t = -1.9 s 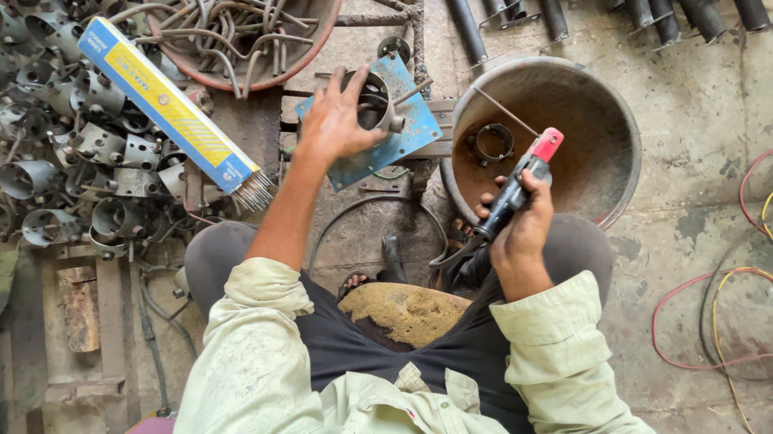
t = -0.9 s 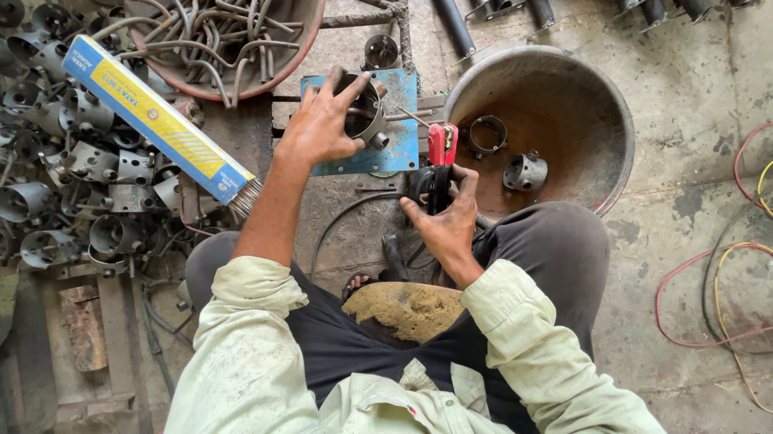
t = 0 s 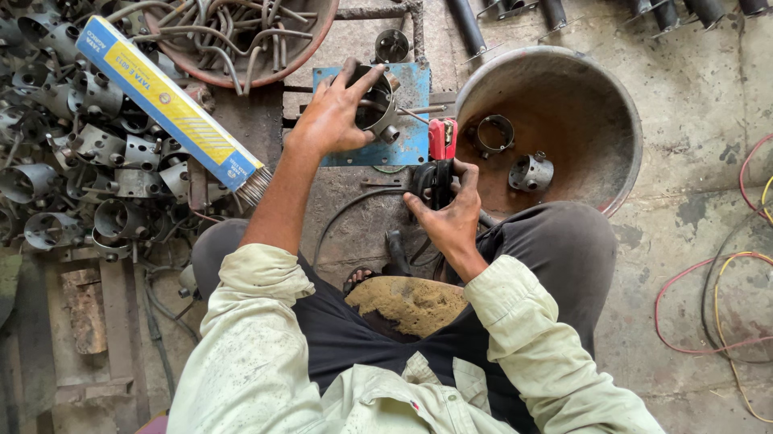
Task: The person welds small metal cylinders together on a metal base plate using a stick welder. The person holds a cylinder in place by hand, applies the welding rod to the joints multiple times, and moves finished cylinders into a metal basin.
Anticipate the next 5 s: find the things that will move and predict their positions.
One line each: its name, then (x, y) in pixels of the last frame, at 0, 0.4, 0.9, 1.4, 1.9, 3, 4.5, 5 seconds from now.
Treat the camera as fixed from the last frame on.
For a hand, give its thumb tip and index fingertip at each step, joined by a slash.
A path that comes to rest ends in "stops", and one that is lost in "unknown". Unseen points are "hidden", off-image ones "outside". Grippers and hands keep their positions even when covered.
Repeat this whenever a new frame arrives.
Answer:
left hand: (367, 143)/(380, 65) (370, 141)/(382, 64) (366, 143)/(380, 65) (371, 132)/(382, 66) (376, 137)/(374, 71) (389, 129)/(383, 63) (372, 137)/(355, 39) (376, 135)/(354, 40)

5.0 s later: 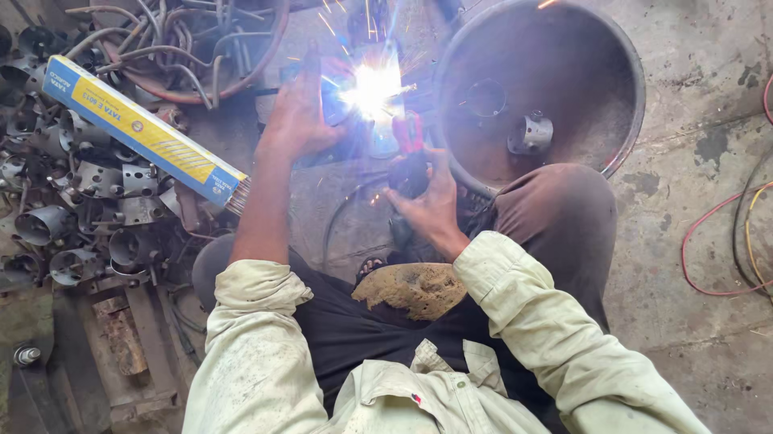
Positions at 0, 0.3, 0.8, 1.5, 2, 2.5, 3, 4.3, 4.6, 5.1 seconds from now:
red and black electrode holder: (409, 153) (423, 143) (447, 125) (451, 122) (418, 130) (408, 131) (405, 133) (408, 140) (421, 139) (409, 142)
left hand: (345, 131)/(303, 40) (346, 135)/(307, 42) (353, 132)/(318, 50) (338, 124)/(303, 42) (344, 120)/(300, 46) (345, 121)/(298, 50) (342, 113)/(300, 48) (346, 112)/(297, 45) (341, 108)/(286, 36) (346, 116)/(290, 35)
right hand: (386, 186)/(418, 156) (391, 181)/(423, 146) (411, 160)/(455, 132) (415, 155)/(456, 131) (394, 171)/(427, 124) (387, 172)/(420, 126) (384, 174)/(414, 128) (382, 176)/(414, 141) (387, 172)/(424, 142) (382, 175)/(420, 143)

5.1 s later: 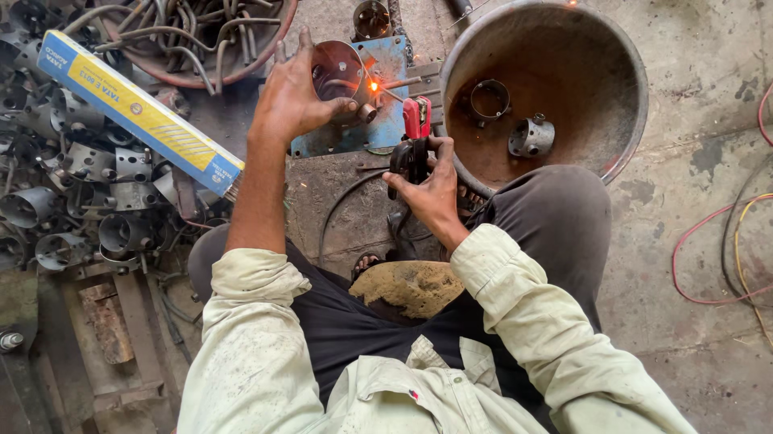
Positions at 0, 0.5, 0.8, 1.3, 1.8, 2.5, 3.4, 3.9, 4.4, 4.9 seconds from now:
red and black electrode holder: (414, 140) (412, 140) (410, 142) (451, 123) (465, 123) (469, 121) (489, 131) (493, 134) (498, 134) (507, 137)
perforated metal cylinder: (341, 80) (340, 78) (341, 78) (342, 82) (328, 88) (328, 74) (56, 173) hidden hidden hidden
left hand: (352, 111)/(299, 26) (355, 99)/(321, 40) (353, 110)/(299, 26) (356, 112)/(299, 22) (290, 85)/(215, 4) (348, 115)/(286, 27) (37, 164)/(28, 162) (234, 55)/(220, 29) (249, 81)/(226, 54) (265, 72)/(222, 46)
right hand: (385, 172)/(426, 142) (384, 171)/(420, 141) (383, 173)/(416, 142) (410, 154)/(455, 127) (427, 147)/(475, 125) (430, 146)/(475, 123) (460, 143)/(499, 123) (465, 147)/(504, 129) (471, 146)/(507, 129) (480, 146)/(515, 129)

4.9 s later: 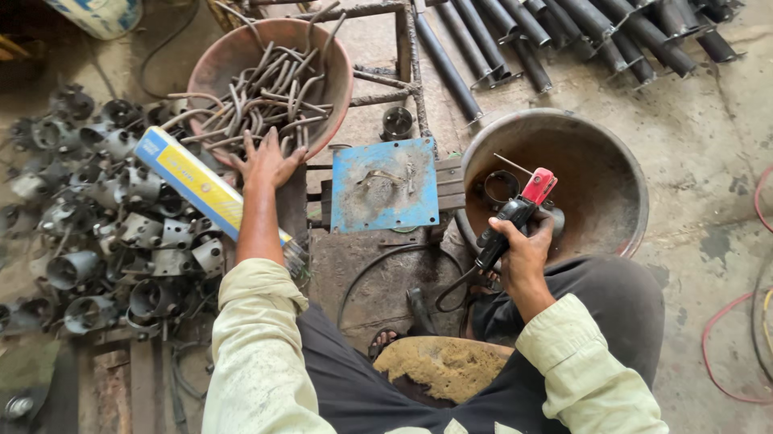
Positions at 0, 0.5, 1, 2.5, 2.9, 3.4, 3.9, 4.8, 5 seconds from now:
red and black electrode holder: (519, 213) (517, 208) (527, 215) (530, 214) (560, 217) (690, 261) (686, 254) (611, 220) (560, 214)
perforated metal cylinder: (552, 221) (552, 221) (552, 221) (552, 221) (552, 221) (552, 221) (536, 242) (357, 182) (342, 180)
left hand: (304, 151)/(270, 129) (287, 143)/(288, 130) (364, 178)/(372, 166) (362, 176)/(378, 154) (368, 174)/(375, 140) (505, 239)/(525, 219) (547, 245)/(522, 238) (342, 154)/(344, 148) (325, 151)/(328, 146)
right hand: (496, 220)/(526, 206) (494, 218)/(525, 205) (501, 221)/(534, 209) (508, 218)/(538, 208) (551, 218)/(560, 207) (739, 260)/(691, 243) (725, 265)/(677, 242) (636, 211)/(603, 207) (581, 206)/(554, 204)

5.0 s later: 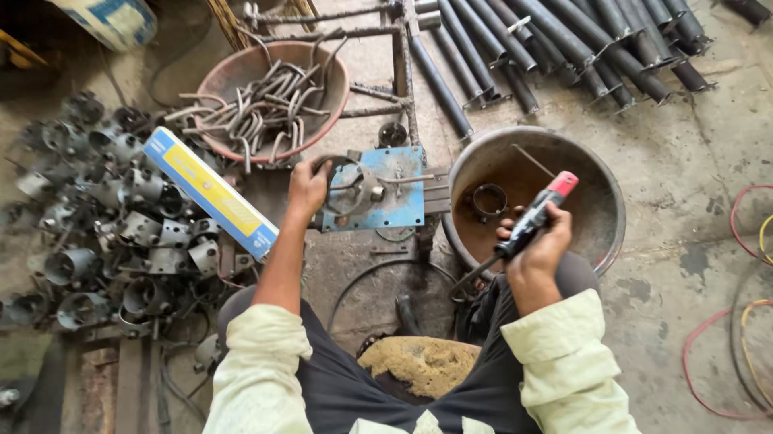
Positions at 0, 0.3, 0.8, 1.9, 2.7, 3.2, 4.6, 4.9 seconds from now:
red and black electrode holder: (537, 215) (511, 209) (491, 206) (425, 203) (418, 202) (413, 203) stops
perforated metal cylinder: (344, 187) (357, 183) (363, 174) (360, 167) stops
left hand: (330, 161)/(332, 157) (349, 159)/(354, 155) (356, 144)/(359, 145) (359, 195)/(344, 139) stops
right hand: (554, 206)/(532, 206) (522, 201)/(498, 208) (500, 201)/(476, 209) (400, 230)/(436, 197) (395, 231)/(429, 197) (393, 231)/(425, 196) (392, 229)/(418, 194) (392, 229)/(416, 195)

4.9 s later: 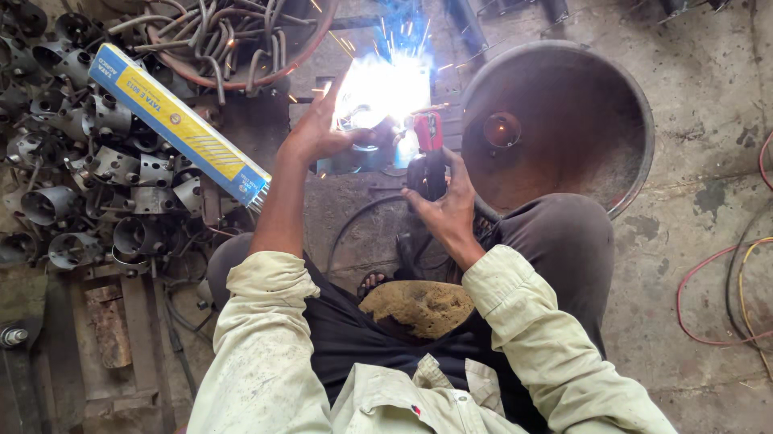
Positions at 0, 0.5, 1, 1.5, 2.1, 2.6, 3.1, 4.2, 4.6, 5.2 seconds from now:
red and black electrode holder: (428, 153) (432, 154) (427, 154) (437, 153) (425, 156) (424, 157) (423, 156) (423, 153) (436, 149) (475, 138)
left hand: (366, 138)/(344, 65) (367, 142)/(354, 88) (369, 143)/(342, 66) (365, 140)/(342, 65) (369, 143)/(339, 63) (369, 142)/(341, 64) (370, 137)/(343, 66) (365, 143)/(338, 63) (376, 139)/(326, 70) (366, 140)/(342, 66)
right hand: (406, 189)/(436, 147) (407, 188)/(443, 152) (402, 189)/(438, 153) (404, 186)/(443, 154) (399, 190)/(436, 157) (396, 190)/(436, 159) (395, 191)/(432, 156) (394, 188)/(433, 155) (404, 182)/(443, 153) (438, 169)/(485, 142)

